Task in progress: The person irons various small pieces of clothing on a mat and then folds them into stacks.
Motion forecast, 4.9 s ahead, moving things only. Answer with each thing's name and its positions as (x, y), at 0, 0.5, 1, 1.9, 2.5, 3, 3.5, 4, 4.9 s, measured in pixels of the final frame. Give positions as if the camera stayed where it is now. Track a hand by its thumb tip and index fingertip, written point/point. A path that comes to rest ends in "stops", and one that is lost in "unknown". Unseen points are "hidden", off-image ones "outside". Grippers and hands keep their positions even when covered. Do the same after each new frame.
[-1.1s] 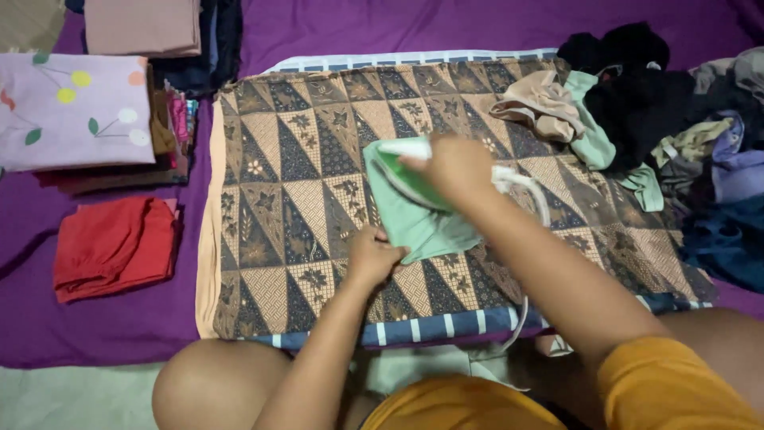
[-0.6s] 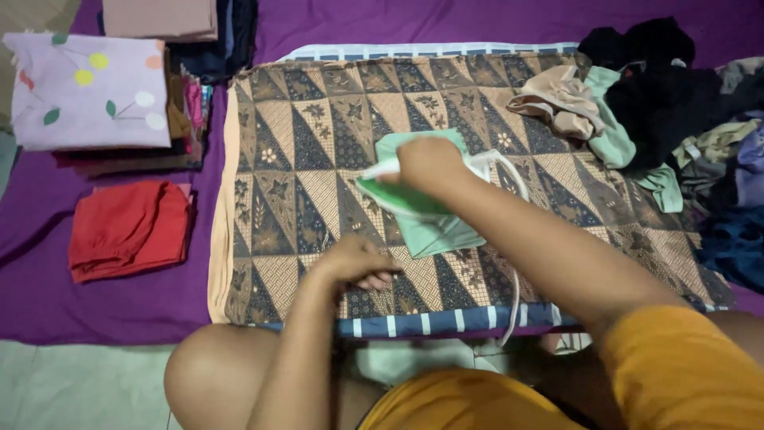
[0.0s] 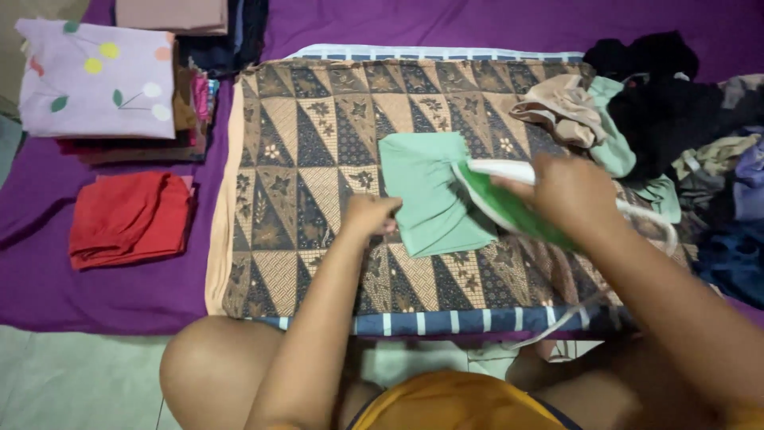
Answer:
green and white iron: (523, 203) (499, 145) (527, 145) stops
folded mint green garment: (434, 195) (432, 193) (428, 185) (309, 177) (319, 180) (319, 180) (353, 214) (349, 215) (298, 213)
folded red clothes stack: (131, 219) (131, 219) (131, 219) (135, 217) (131, 204) (292, 171) (288, 174) (289, 175) (250, 169)
left hand: (399, 204)/(389, 210) (403, 201)/(396, 194) (444, 184)/(434, 177) (127, 218)/(107, 219) (119, 195)/(133, 205) (293, 174)/(283, 151) (273, 159)/(245, 171) (274, 169)/(241, 176) (226, 179)/(228, 174)
right hand: (494, 189)/(535, 184) (466, 128)/(499, 129) (467, 192)/(481, 182) (256, 186)/(264, 172) (163, 211)/(190, 202) (310, 188)/(344, 175) (357, 179)/(385, 192) (335, 175)/(366, 189) (245, 188)/(295, 170)

